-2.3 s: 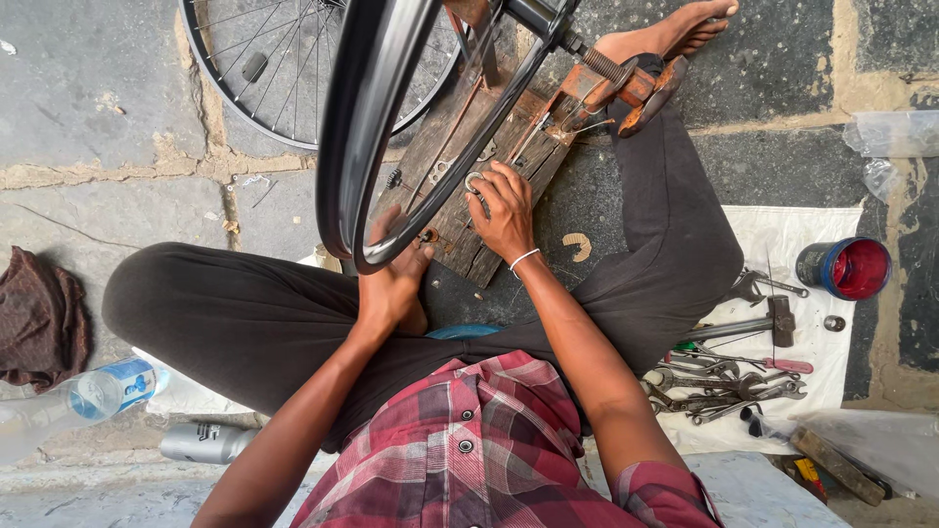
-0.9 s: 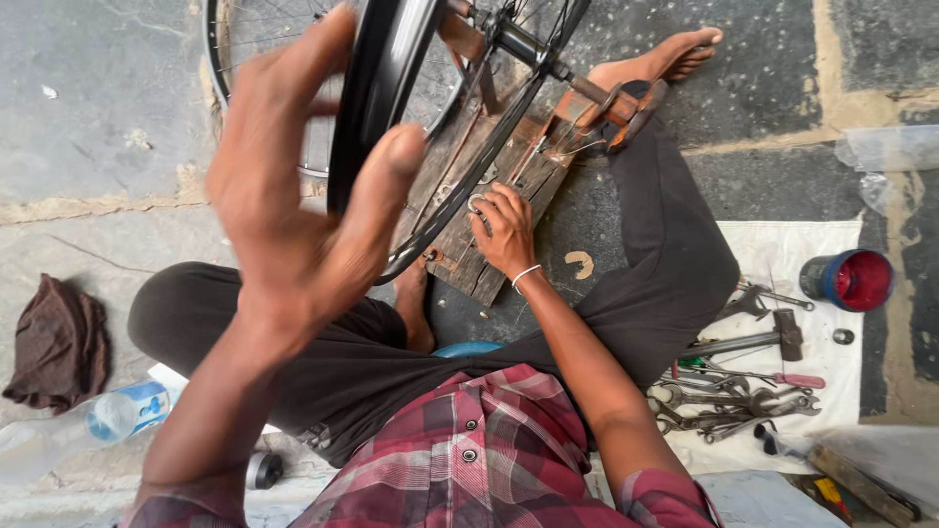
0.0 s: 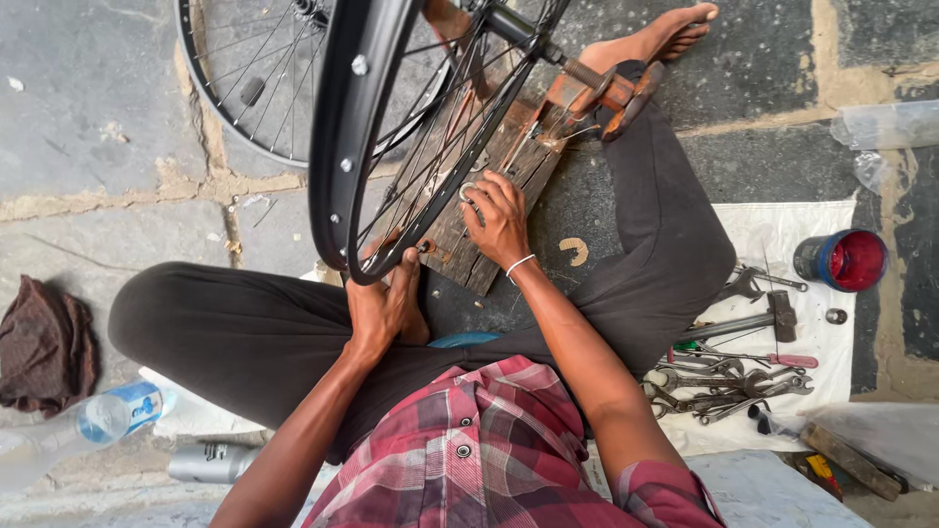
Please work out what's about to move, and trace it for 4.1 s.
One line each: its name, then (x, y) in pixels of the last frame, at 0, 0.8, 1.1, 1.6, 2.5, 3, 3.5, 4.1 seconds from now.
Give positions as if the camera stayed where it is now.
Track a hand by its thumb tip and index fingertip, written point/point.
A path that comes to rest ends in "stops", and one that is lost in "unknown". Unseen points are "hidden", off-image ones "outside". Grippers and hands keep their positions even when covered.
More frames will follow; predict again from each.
black bicycle wheel: (448, 73) (476, 24) outside outside (470, 50) stops
round metal spoke key: (471, 201) (389, 240) hidden hidden (536, 206) (556, 238) (560, 240) hidden
left hand: (410, 255)/(393, 233) (383, 267)/(320, 213) (385, 236)/(332, 179) (381, 207)/(322, 119) (284, 224)/(325, 219) (460, 140)/(451, 150) (483, 170)/(461, 192) (487, 168)/(458, 196)
right hand: (467, 207)/(470, 195) (387, 233)/(360, 204) (371, 202)/(335, 150) (358, 185)/(387, 114) (536, 222)/(544, 219) (551, 240)/(556, 241) (560, 238)/(563, 238) (562, 240)/(563, 238)

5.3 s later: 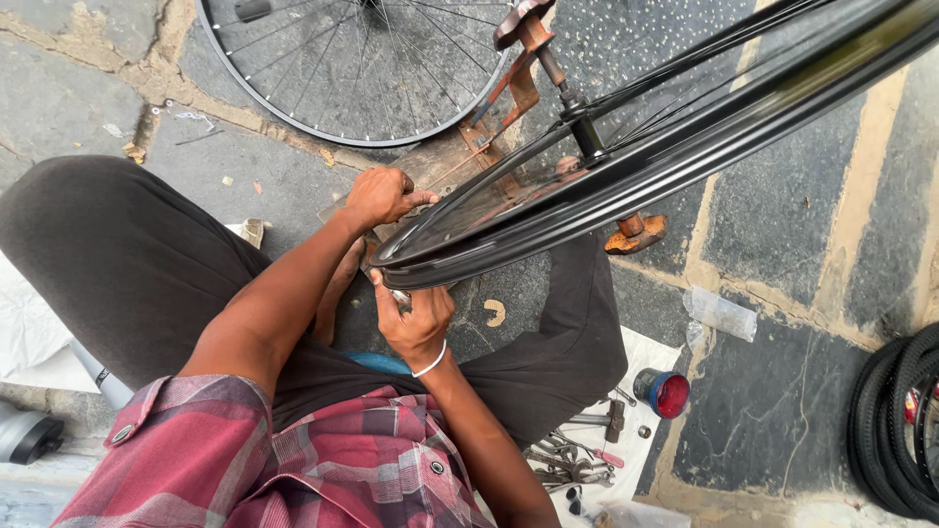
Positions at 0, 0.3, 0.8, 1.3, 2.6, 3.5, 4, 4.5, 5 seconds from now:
black bicycle wheel: (609, 144) (608, 146) (604, 141) (603, 145) (591, 161) (660, 177) (678, 181) (683, 186) (671, 167)
round metal spoke key: (401, 301) (399, 296) (441, 328) (434, 310) (494, 273) (630, 234) hidden hidden hidden
left hand: (439, 199)/(397, 212) (437, 198)/(398, 211) (433, 199)/(393, 207) (432, 197)/(394, 210) (467, 57)/(460, 70) (636, 299)/(665, 200) (617, 303)/(641, 230) (616, 309)/(650, 229) (608, 293)/(631, 212)
right hand: (375, 274)/(391, 266) (383, 270)/(393, 257) (407, 305)/(437, 326) (402, 284)/(433, 317) (486, 285)/(516, 264) (626, 232)/(638, 204) (610, 272)/(637, 194) (642, 234)/(656, 211) (613, 281)/(634, 214)

